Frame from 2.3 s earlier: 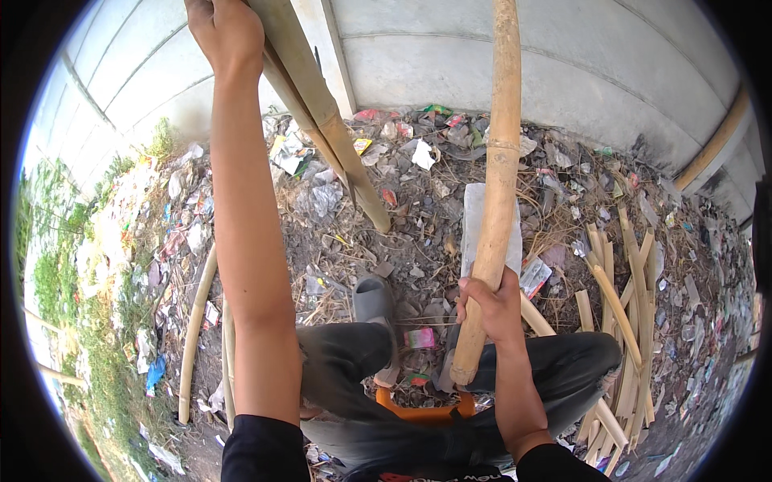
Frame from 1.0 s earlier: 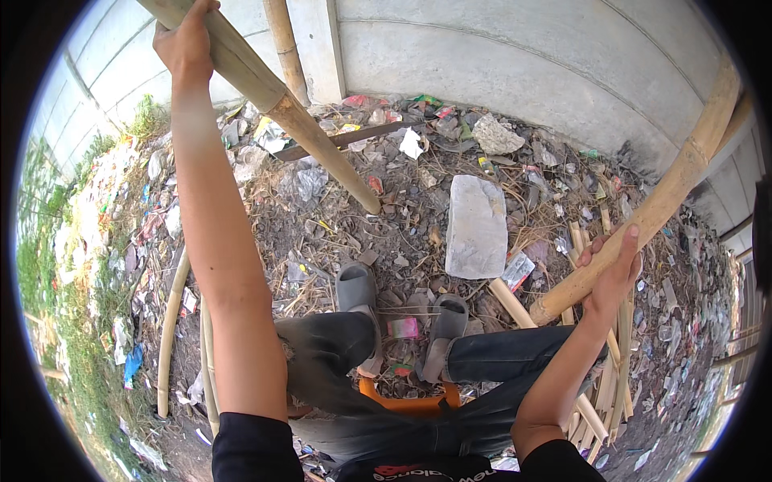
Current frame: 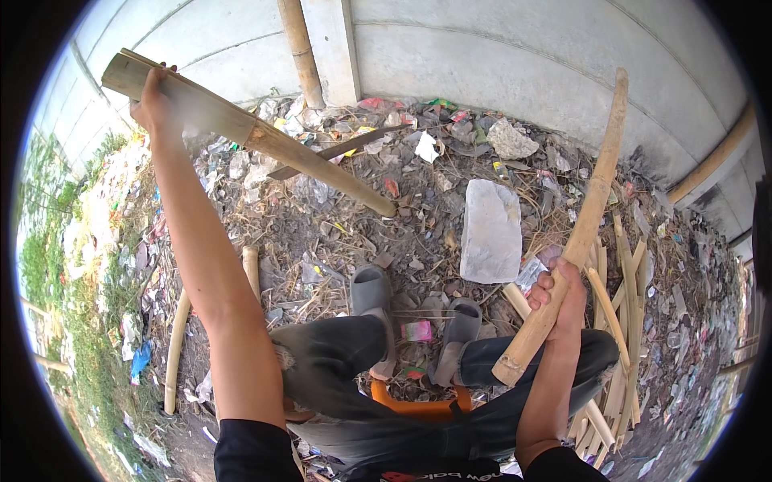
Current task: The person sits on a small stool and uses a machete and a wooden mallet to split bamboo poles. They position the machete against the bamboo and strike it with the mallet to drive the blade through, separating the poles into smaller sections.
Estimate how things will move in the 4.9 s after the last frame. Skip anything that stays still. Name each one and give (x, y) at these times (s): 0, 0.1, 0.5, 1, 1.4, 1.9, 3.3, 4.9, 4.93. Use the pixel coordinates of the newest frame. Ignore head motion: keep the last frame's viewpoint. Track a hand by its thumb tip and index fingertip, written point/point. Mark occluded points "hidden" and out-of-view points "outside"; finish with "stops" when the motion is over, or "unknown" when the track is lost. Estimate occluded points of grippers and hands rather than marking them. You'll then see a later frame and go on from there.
bamboo stick mallet: (586, 229) (583, 243) (453, 247) (447, 257) (534, 251) (496, 254) (646, 214) (450, 186) (438, 208)
machete: (340, 148) (336, 148) (343, 145) (342, 144) (333, 147) (336, 146) (348, 142) (392, 139) (388, 135)
greenish split bamboo pole: (250, 130) (246, 132) (258, 121) (253, 124) (244, 135) (247, 134) (275, 114) (365, 98) (357, 98)
left hand: (162, 67)/(162, 67) (158, 68)/(156, 69) (175, 47)/(169, 49) (170, 54)/(164, 57) (156, 73)/(152, 75) (156, 75)/(152, 77) (198, 23)/(181, 30) outside outside
right hand: (558, 264)/(549, 266) (555, 269)/(547, 272) (485, 338)/(470, 340) (491, 350)/(475, 353) (521, 325)/(508, 323) (510, 347)/(493, 345) (578, 294)/(566, 287) (450, 308)/(458, 303) (443, 315)/(450, 315)

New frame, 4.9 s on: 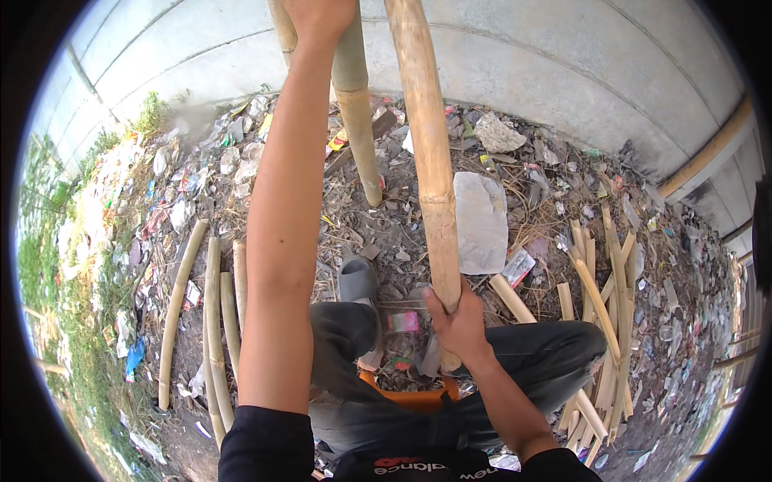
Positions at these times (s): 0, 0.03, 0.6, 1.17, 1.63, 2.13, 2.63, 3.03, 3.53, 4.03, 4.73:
bamboo stick mallet: (434, 175) (423, 197) (475, 199) (407, 207) (606, 162) (422, 202) (434, 247) (551, 204) (562, 171) (410, 253) (467, 203)
machete: (376, 130) (373, 126) (352, 133) (338, 160) (359, 138) (328, 147) (311, 153) (322, 148) (337, 141) (315, 140) (364, 95)
greenish split bamboo pole: (351, 92) (343, 91) (324, 98) (348, 90) (331, 95) (322, 94) (291, 101) (267, 117) (327, 87) (313, 95) (341, 95)
left hand: outside outside outside outside outside outside outside/(202, 11) (152, 57)/(178, 23) outside outside outside
right hand: (435, 293)/(443, 290) (429, 302)/(436, 303) (441, 310)/(453, 288) (424, 275)/(423, 287) (595, 207)/(514, 198) (431, 250)/(418, 276) (425, 282)/(415, 301) (493, 244)/(489, 250) (519, 219)/(508, 226) (407, 289)/(408, 300) (446, 266)/(446, 269)

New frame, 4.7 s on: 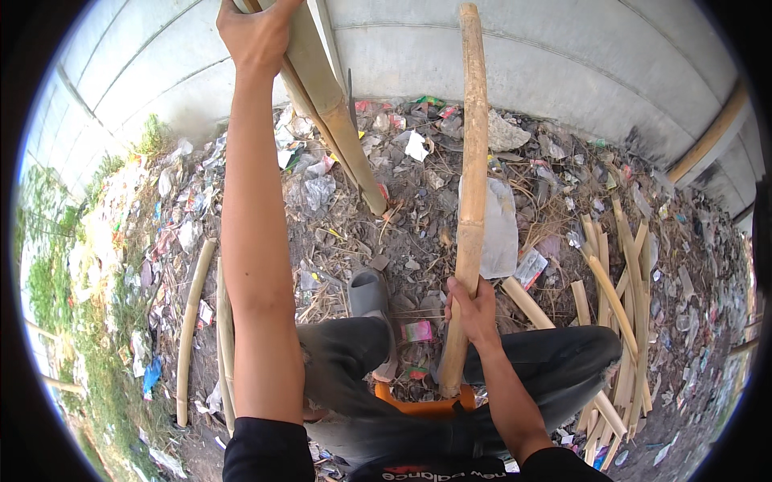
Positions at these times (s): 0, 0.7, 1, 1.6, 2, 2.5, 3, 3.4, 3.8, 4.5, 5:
bamboo stick mallet: (472, 211) (420, 239) (528, 167) (441, 281) (631, 221) (427, 228) (397, 249) (481, 161) (476, 214) (429, 191) (414, 273)
machete: (352, 108) (393, 140) (384, 150) (391, 166) (393, 159) (395, 174) (397, 187) (393, 189) (396, 190) (391, 190) (390, 195)
greenish split bamboo pole: (328, 111) (328, 110) (315, 112) (307, 112) (307, 111) (306, 106) (292, 105) (279, 111) (268, 116) (290, 102) (288, 102)
left hand: outside outside outside (242, 11)/(247, 5) (241, 9)/(242, 7) (245, 7)/(242, 5) (224, 14)/(213, 15) (202, 26)/(196, 28) (191, 38)/(172, 58) (231, 9)/(194, 27) (225, 15)/(187, 43)
right hand: (453, 277)/(454, 280) (437, 290)/(443, 298) (528, 215)/(510, 230) (464, 319)/(451, 343) (603, 263)/(565, 266) (428, 265)/(425, 281) (404, 287)/(410, 301) (440, 219)/(426, 237) (452, 241)/(453, 248) (431, 262)/(436, 259) (404, 321)/(409, 325)

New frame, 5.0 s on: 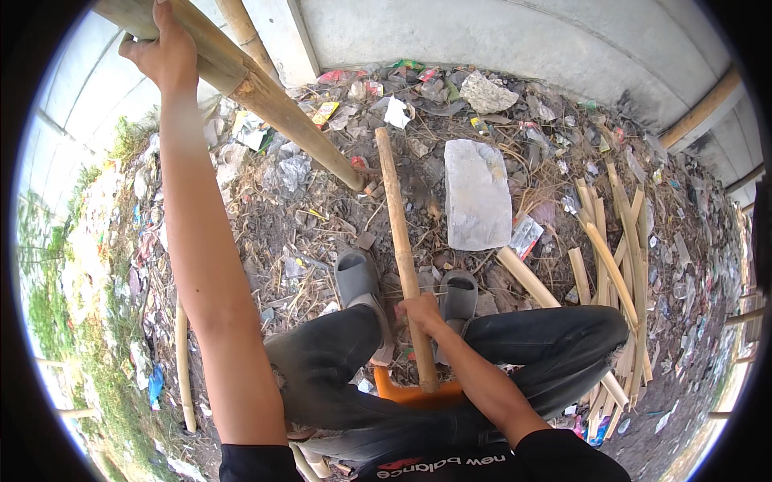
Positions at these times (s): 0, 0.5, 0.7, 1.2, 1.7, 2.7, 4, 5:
bamboo stick mallet: (403, 251) (538, 85) (548, 123) stops
machete: (368, 171) (376, 180) hidden hidden hidden hidden (418, 172) (418, 172)
greenish split bamboo pole: (244, 82) (253, 87) (252, 87) (256, 88) (292, 63) (334, 42) (230, 145) (263, 174)
split bamboo half: hidden hidden hidden (263, 74) (317, 44) (358, 53) (573, 210) (640, 276)
left hand: (161, 1)/(127, 42) (188, 11)/(169, 12) (182, 5)/outside outside unknown
right hand: (397, 303)/(402, 306) (517, 111)/(537, 105) (451, 40)/(484, 15) unknown

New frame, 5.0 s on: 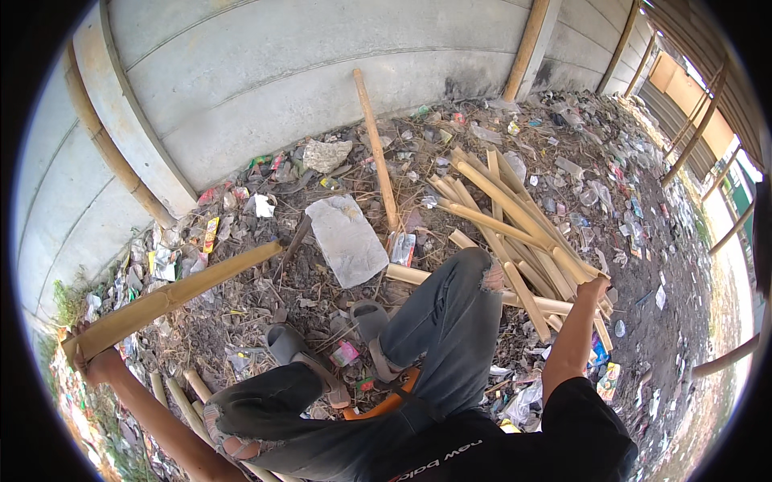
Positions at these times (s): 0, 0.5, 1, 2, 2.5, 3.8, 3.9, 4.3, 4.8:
greenish split bamboo pole: (175, 293) (254, 239) (418, 151) hidden hidden hidden hidden hidden hidden
split bamboo half: (519, 214) (554, 228) hidden hidden hidden hidden hidden hidden hidden
left hand: (66, 342)/(66, 331) (298, 214)/(262, 163) (328, 338)/(340, 303) (299, 466)/(284, 470) outside unknown
right hand: (595, 272)/(591, 272) (354, 205)/(324, 229) (476, 220)/(458, 168) (438, 203)/(426, 183) (433, 234)/(421, 223) (429, 240)/(424, 229) (428, 238)/(423, 227) (404, 239)/(396, 228) (424, 234)/(417, 221)

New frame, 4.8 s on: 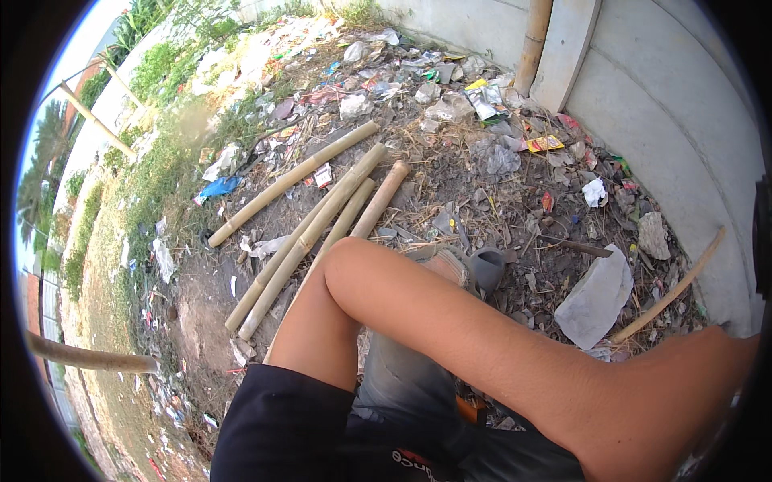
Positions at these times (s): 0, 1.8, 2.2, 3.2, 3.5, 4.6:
whole tan bamboo pole: (376, 207) (376, 207) (376, 207) (335, 260) (312, 241) (558, 89)
right hand: (628, 388)/(637, 375) (632, 393)/(641, 383) (630, 396)/(636, 388) (627, 397)/(635, 388) (626, 395)/(634, 387) (576, 241)/(571, 252)

